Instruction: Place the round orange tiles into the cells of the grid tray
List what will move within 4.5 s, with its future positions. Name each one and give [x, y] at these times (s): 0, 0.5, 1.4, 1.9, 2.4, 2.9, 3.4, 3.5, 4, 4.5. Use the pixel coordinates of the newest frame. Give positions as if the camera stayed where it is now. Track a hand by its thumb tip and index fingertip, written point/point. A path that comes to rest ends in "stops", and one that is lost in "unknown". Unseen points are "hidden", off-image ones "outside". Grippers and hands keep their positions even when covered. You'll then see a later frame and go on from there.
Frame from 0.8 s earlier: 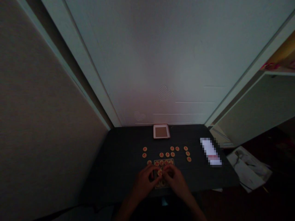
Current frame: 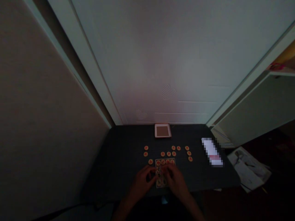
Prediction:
left hand: [157, 176]/[158, 171] [156, 176]/[158, 168] [157, 176]/[158, 168] [156, 175]/[159, 169] [157, 174]/[159, 169] [153, 168]/[153, 168] [148, 166]/[149, 163] [148, 166]/[149, 163] [145, 156]/[146, 152] [148, 146]/[146, 147]
right hand: [166, 170]/[162, 170] [161, 170]/[157, 170] [161, 172]/[157, 170] [163, 173]/[158, 169] [165, 173]/[159, 168] [180, 167]/[176, 164] [185, 169]/[182, 165] [185, 170]/[181, 166] stops

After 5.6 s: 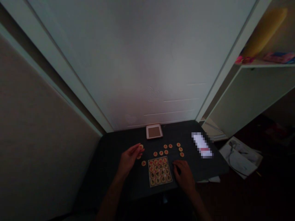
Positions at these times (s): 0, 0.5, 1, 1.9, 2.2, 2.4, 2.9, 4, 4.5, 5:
round orange tile: [141, 147] [142, 150] [144, 150] [151, 165] [155, 170] [156, 172] [158, 172] [156, 169] [154, 171] [156, 172]
left hand: [141, 148]/[141, 145] [143, 150]/[142, 147] [145, 150]/[144, 147] [151, 167]/[152, 163] [156, 173]/[157, 170] [156, 174]/[156, 172] [150, 178]/[151, 175] [148, 175]/[152, 169] [153, 175]/[155, 169] [150, 176]/[151, 172]
right hand: [176, 167]/[172, 164] [176, 167]/[172, 164] [176, 167]/[172, 164] [168, 168]/[165, 164] [157, 173]/[154, 168] [157, 173]/[154, 170] [159, 173]/[156, 169] [156, 172]/[156, 168] [154, 172]/[151, 168] [155, 172]/[154, 172]

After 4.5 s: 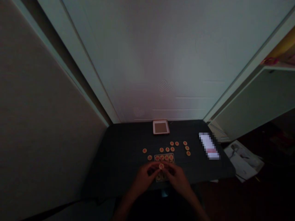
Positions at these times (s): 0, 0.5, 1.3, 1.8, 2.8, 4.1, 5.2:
round orange tile: [150, 158] [150, 158] [150, 158] [150, 158] [150, 158] [146, 151] [149, 149]
left hand: [160, 170]/[162, 164] [157, 171]/[158, 167] [156, 172]/[157, 169] [156, 172]/[157, 168] [151, 148]/[151, 145] [152, 152]/[153, 145] [153, 152]/[154, 145]
right hand: [163, 168]/[159, 163] [163, 168]/[162, 167] [158, 169]/[158, 171] [159, 169]/[161, 172] [189, 168]/[188, 171] [188, 163]/[187, 166] [189, 154]/[189, 153]

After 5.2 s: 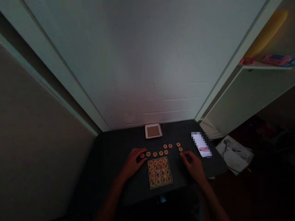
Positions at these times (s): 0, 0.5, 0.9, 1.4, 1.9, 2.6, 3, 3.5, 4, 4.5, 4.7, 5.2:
round orange tile: [178, 144] [179, 144] [175, 141] [175, 147] [175, 153] [174, 159] [174, 159] [171, 161] [161, 165] [162, 167] [160, 168] [157, 169]
left hand: [146, 159]/[147, 151] [141, 160]/[143, 155] [141, 160]/[143, 155] [140, 160]/[142, 156] [140, 160]/[141, 156] [140, 159]/[140, 155] [138, 158]/[138, 156] [162, 167]/[163, 163] [159, 168]/[160, 165] [150, 178]/[152, 171] [150, 180]/[154, 174] [150, 180]/[155, 177]
right hand: [183, 155]/[182, 155] [178, 144]/[177, 143] [176, 144]/[174, 138] [175, 150]/[173, 145] [177, 155]/[174, 149] [177, 161]/[174, 156] [176, 162]/[173, 156] [172, 165]/[169, 162] [162, 168]/[160, 167] [161, 168]/[161, 166] [160, 169]/[160, 168] [158, 169]/[157, 170]

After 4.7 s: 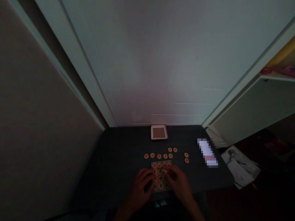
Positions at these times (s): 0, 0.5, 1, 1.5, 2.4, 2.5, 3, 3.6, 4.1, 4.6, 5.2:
round orange tile: [146, 156] [146, 156] [146, 156] [146, 156] [146, 156] [146, 156] [146, 156] [146, 156] [146, 156] [146, 158] [162, 161]
left hand: [154, 183]/[158, 178] [153, 183]/[158, 180] [153, 183]/[158, 179] [154, 183]/[158, 179] [154, 183]/[158, 179] [154, 184]/[158, 179] [154, 185]/[159, 179] [148, 160]/[149, 152] [148, 158]/[148, 155] [149, 159]/[148, 157] [163, 162]/[162, 159]
right hand: [165, 173]/[164, 172] [162, 173]/[161, 173] [165, 173]/[162, 171] [167, 184]/[158, 173] [170, 185]/[163, 177] [171, 184]/[164, 177] [168, 185]/[160, 176] [185, 175]/[181, 166] [186, 174]/[182, 168] [186, 174]/[182, 168] [183, 174]/[181, 168]

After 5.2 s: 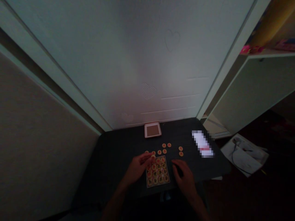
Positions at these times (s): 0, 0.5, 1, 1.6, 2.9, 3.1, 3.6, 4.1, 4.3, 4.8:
round orange tile: [153, 158] [162, 165] [167, 164] [165, 163] [159, 167] stops
left hand: [153, 158]/[154, 155] [162, 168]/[163, 165] [148, 166]/[149, 164] [146, 172]/[147, 169] stops
right hand: [175, 168]/[172, 162] [163, 169]/[161, 163] [168, 166]/[167, 163] [166, 165]/[166, 162] [159, 167]/[161, 169] [160, 167]/[161, 168] [161, 172]/[158, 171] [168, 168]/[166, 166] [176, 162]/[176, 158] [178, 157]/[182, 155]

